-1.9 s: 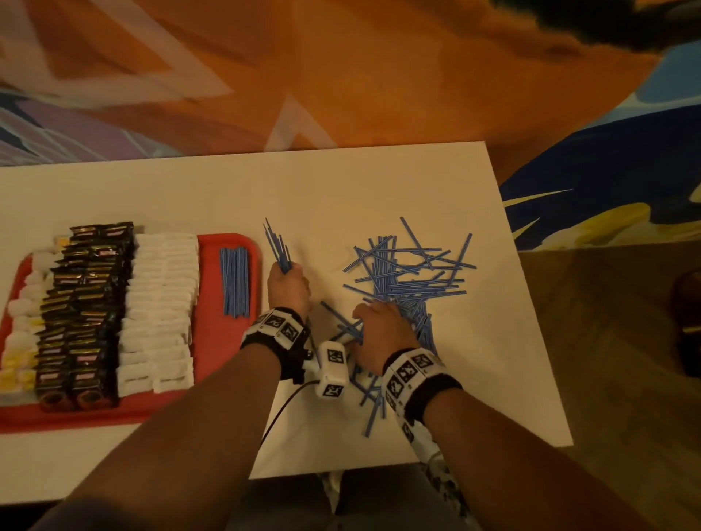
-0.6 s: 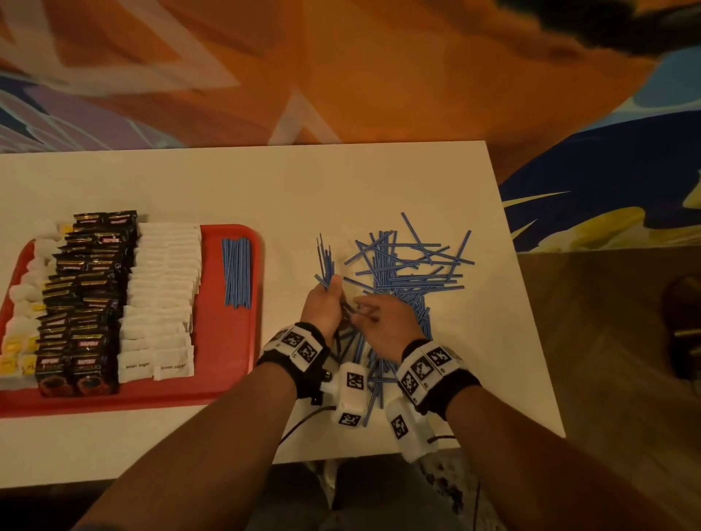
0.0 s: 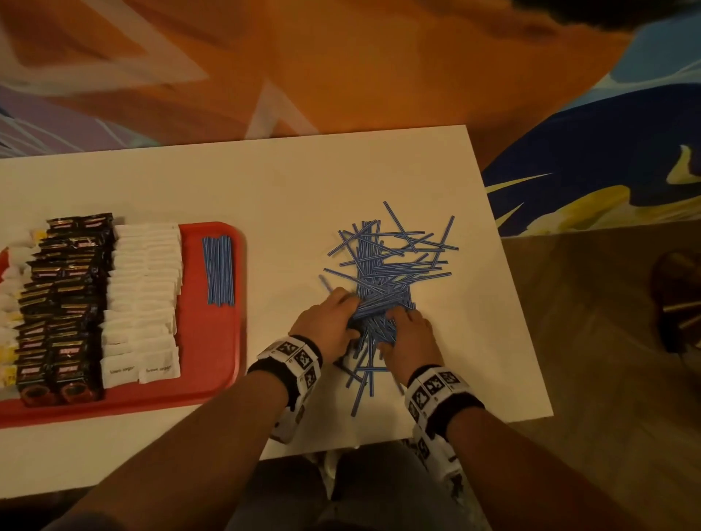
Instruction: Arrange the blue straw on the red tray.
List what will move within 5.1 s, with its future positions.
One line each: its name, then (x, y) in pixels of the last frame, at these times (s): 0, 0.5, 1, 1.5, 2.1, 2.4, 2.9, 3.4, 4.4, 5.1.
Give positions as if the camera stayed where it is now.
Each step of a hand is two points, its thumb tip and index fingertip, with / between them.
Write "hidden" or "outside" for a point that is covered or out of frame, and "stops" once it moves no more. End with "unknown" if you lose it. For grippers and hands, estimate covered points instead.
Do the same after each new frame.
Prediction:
bundle of blue straws: (342, 312) (330, 296) (340, 291) (346, 282) (325, 276) (338, 273) (305, 238) (206, 178) hidden hidden
loose pile of blue straws: (380, 287) (376, 283) (380, 274) (373, 262) (330, 333) stops
left hand: (355, 329)/(356, 302) (337, 304)/(335, 305) (357, 292)/(353, 310) (359, 271)/(361, 290) (324, 259)/(338, 276) (342, 257)/(358, 266) (309, 225)/(319, 241) (251, 139)/(208, 190) unknown
right hand: (380, 343)/(387, 315) (389, 331)/(394, 312) (396, 311)/(401, 299) (362, 296)/(353, 292) (380, 285)/(367, 294) (367, 238)/(348, 242) (306, 193)/(307, 201) outside unknown

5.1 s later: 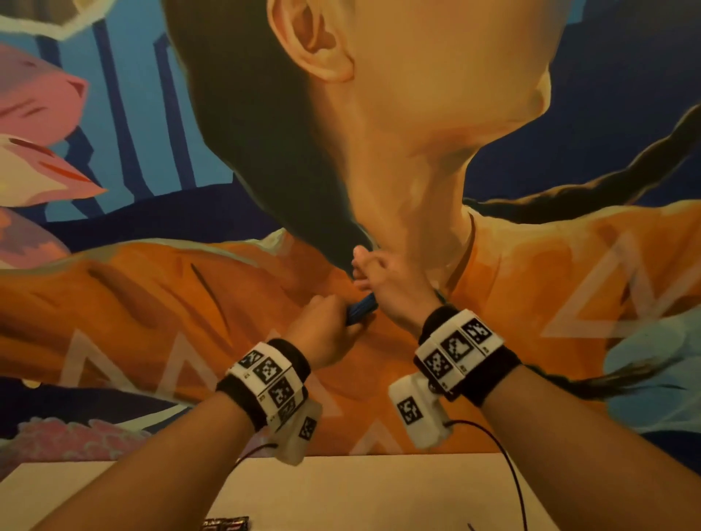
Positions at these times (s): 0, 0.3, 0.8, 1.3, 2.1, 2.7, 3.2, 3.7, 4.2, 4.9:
bundle of blue straws: (360, 310) (348, 305) (346, 300) (350, 291) (363, 301) (379, 307) (381, 319) (388, 367) (363, 497) outside
left hand: (366, 317)/(350, 333) (331, 307)/(325, 317) (347, 309)/(351, 280) (337, 288)/(343, 279) (370, 287)/(370, 291) (348, 281)/(344, 286) (367, 287)/(356, 303) (374, 334)/(365, 357) (372, 496)/(376, 484) outside
right hand: (355, 243)/(352, 276) (351, 325)/(345, 320) (365, 290)/(375, 305) (354, 299)/(359, 288) (375, 317)/(376, 317) (397, 253)/(378, 256) (396, 331)/(407, 339) (394, 377)/(414, 382) (390, 528)/(383, 512) outside

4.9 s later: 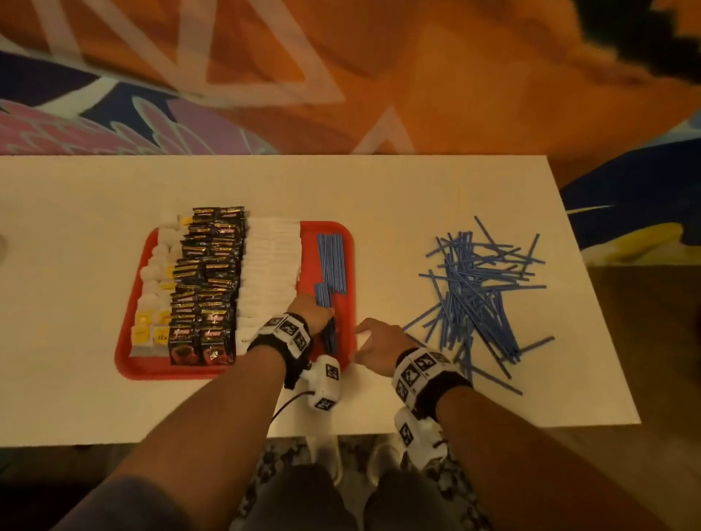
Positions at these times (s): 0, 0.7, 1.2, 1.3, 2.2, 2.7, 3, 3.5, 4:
bundle of blue straws: (326, 315) (336, 323) (332, 326) (332, 325) (341, 316) stops
bundle of blue straws: hidden hidden hidden hidden hidden hidden (457, 311) (467, 296) (443, 280)
loose pile of blue straws: (473, 290) (473, 290) (473, 290) (473, 290) (473, 290) (479, 291) (479, 283) (476, 262) (476, 262)
left hand: (332, 310)/(328, 315) (345, 316)/(326, 311) (323, 326)/(324, 323) (321, 325)/(324, 315) (379, 343)/(377, 340) (448, 332)/(444, 318) (468, 312)/(430, 301) (476, 312)/(453, 293) (447, 290)/(446, 301)
right hand: (347, 357)/(353, 333) (360, 353)/(360, 336) (341, 336)/(331, 324) (340, 338)/(331, 324) (405, 339)/(409, 312) (485, 350)/(488, 317) (495, 336)/(495, 314) (509, 327)/(504, 315) (502, 324)/(500, 316)

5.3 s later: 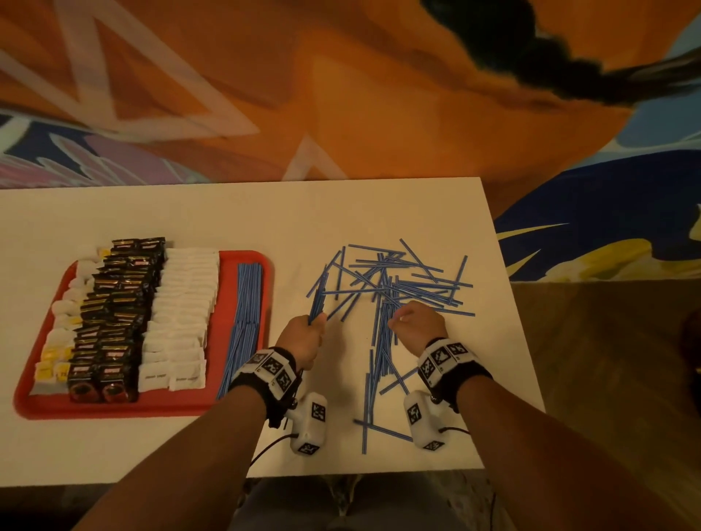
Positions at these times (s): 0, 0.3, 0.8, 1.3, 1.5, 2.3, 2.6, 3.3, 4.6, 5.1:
bundle of blue straws: (315, 313) (312, 309) (316, 307) (332, 254) (324, 224) (231, 62) outside outside outside hidden
left hand: (322, 312)/(321, 332) (320, 311)/(318, 329) (320, 312)/(326, 322) (347, 243)/(352, 272) (343, 209)/(333, 245) (282, 48)/(236, 90) outside outside unknown
right hand: (392, 318)/(394, 317) (362, 284)/(379, 265) (367, 282)/(359, 282) (345, 241)/(355, 242) (329, 200)/(341, 201) outside (267, 77)/(244, 138) outside outside outside

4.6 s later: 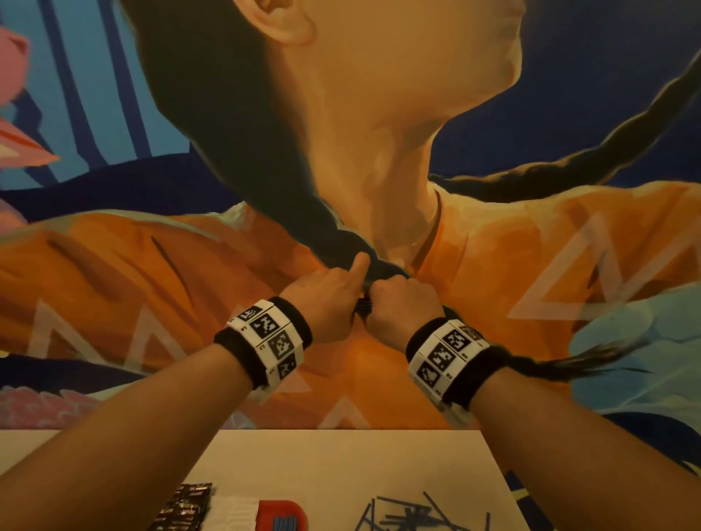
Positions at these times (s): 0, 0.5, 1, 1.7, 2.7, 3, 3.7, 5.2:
bundle of blue straws: (364, 303) (357, 288) (360, 273) (352, 269) (312, 345) (298, 403) outside outside
left hand: (348, 303)/(367, 269) (361, 290)/(362, 279) (368, 267)/(370, 262) (337, 235)/(338, 258) (308, 314)/(303, 333) (305, 398)/(314, 400) outside outside
right hand: (364, 299)/(379, 312) (364, 292)/(375, 298) (381, 223)/(362, 236) (349, 293)/(350, 275) (325, 367)/(332, 381) (314, 430)/(308, 418) outside outside

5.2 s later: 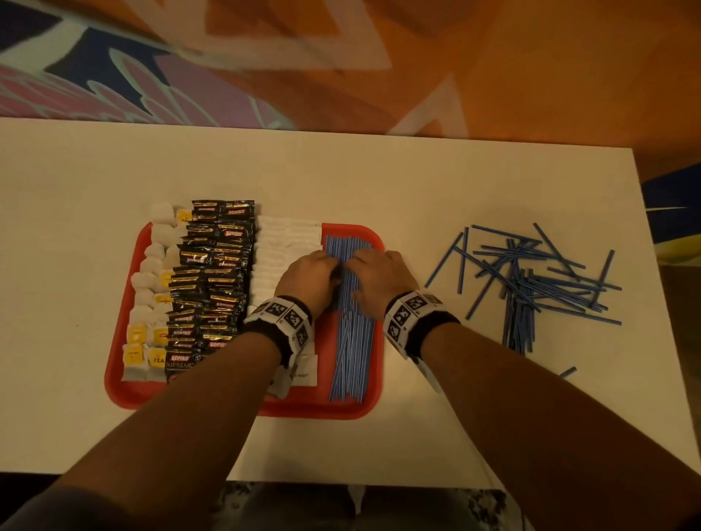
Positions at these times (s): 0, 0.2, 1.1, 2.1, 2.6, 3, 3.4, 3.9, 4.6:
loose pile of blue straws: (524, 285) (524, 285) (531, 290) (522, 297) (522, 281) (513, 277) (514, 279) (509, 274) (512, 274)
left hand: (334, 277)/(335, 268) (332, 286)/(337, 268) (466, 366)/(468, 347) (498, 351)/(494, 314) (517, 333)/(496, 302) (487, 279)/(457, 248) (525, 302)/(492, 266) (544, 308)/(493, 293) (523, 305)/(482, 309)
right hand: (351, 295)/(346, 264) (354, 294)/(352, 263) (518, 361)/(516, 321) (537, 418)/(540, 380) (558, 362)/(559, 354) (557, 323)/(564, 301) (539, 315)/(540, 289) (540, 322)/(534, 306) (554, 330)/(541, 298)

